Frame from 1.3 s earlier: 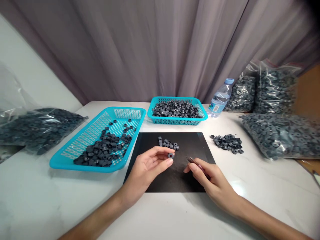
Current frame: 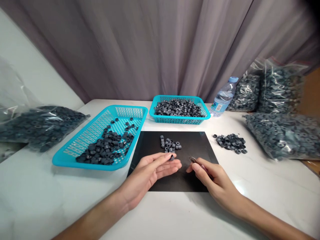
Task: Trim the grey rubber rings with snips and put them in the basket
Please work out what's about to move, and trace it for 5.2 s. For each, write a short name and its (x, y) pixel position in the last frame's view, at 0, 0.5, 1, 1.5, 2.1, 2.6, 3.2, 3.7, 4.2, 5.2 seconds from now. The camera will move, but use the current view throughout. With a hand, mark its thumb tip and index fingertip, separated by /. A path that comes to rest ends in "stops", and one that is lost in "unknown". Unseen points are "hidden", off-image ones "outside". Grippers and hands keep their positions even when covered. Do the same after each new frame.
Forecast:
grey rubber ring: hidden hidden hidden hidden hidden (160, 149) (160, 150) (163, 151) (167, 153) (168, 152)
left hand: (170, 154)/(174, 155) (164, 150)/(173, 155) (143, 133)/(147, 126) (160, 149)/(165, 143) (161, 150)/(163, 151) (160, 151)/(163, 150) (159, 152)/(163, 151) (156, 155)/(167, 152) (156, 158)/(167, 157) (165, 153)/(169, 153)

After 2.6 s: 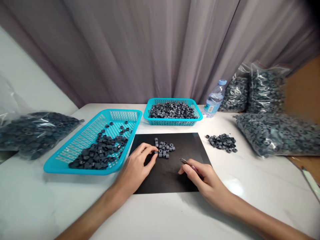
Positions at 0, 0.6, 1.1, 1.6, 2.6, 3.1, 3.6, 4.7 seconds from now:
grey rubber ring: (154, 153) (155, 154) (158, 155) (162, 156) (163, 155) (166, 159) (166, 161) (156, 148)
left hand: (155, 154)/(158, 153) (154, 155)/(158, 154) (151, 158)/(162, 155) (151, 162)/(162, 160) (159, 157)/(163, 156) (164, 162)/(168, 157) (170, 163)/(169, 159) (149, 145)/(157, 150)

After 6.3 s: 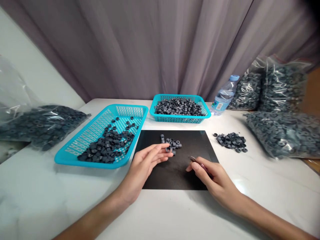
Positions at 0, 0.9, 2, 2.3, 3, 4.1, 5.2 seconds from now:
grey rubber ring: hidden hidden hidden hidden (171, 146) (174, 152) (173, 152)
left hand: (164, 145)/(170, 145) (166, 147)/(174, 149) (177, 156)/(183, 142) (173, 152)/(181, 150) (172, 147)/(172, 149) (175, 154)/(177, 148) (174, 153)/(177, 149)

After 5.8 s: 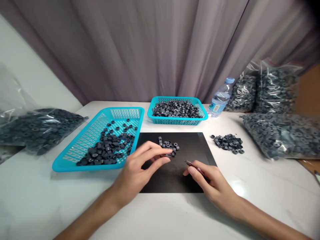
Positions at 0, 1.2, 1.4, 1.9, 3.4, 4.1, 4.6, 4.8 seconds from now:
grey rubber ring: hidden hidden hidden hidden (177, 149) (178, 151) (177, 148) (172, 144)
left hand: (168, 160)/(174, 153) (159, 143)/(168, 140) (158, 142)/(164, 145) (161, 142)/(170, 140) (179, 152)/(178, 144) (179, 149)/(182, 147) (166, 140)/(180, 145) (160, 137)/(172, 139)

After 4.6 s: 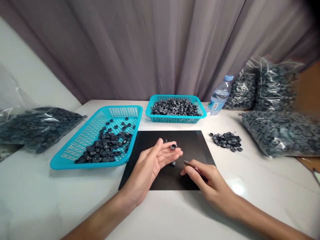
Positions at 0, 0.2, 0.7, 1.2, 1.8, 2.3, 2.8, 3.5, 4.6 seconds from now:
small red-handled snips: (193, 167) (193, 167) (192, 167) (193, 167) (192, 167) (193, 168) (192, 167) (193, 168) (193, 160)
grey rubber ring: (174, 163) (174, 163) (174, 163) (173, 156) (171, 152) (171, 151) (174, 151) (152, 132) hidden
grey rubber ring: (174, 147) (168, 143) hidden hidden hidden hidden hidden hidden hidden
left hand: (162, 139)/(177, 144) (157, 136)/(169, 138) (150, 140)/(154, 139) (175, 158)/(172, 156) (170, 150)/(174, 152) (168, 151)/(173, 151) (178, 157)/(175, 150) (152, 134)/(153, 131) (179, 160)/(180, 149)
right hand: (187, 168)/(185, 179) (186, 169)/(184, 180) (186, 169)/(184, 180) (187, 169)/(185, 180) (187, 169)/(186, 180) (187, 170)/(186, 180) (187, 170)/(185, 181) (186, 170)/(184, 179) (195, 163)/(188, 171)

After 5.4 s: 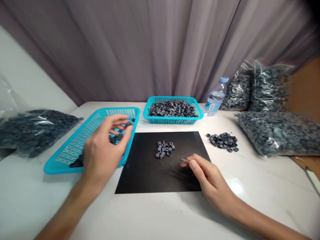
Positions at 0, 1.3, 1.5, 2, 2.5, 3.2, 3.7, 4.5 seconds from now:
left hand: (130, 128)/(127, 118) (157, 156)/(162, 152) (163, 157)/(170, 152) (166, 160)/(170, 160) (169, 161)/(171, 156) (172, 155)/(175, 151) (164, 148)/(173, 153) (120, 128)/(116, 125)

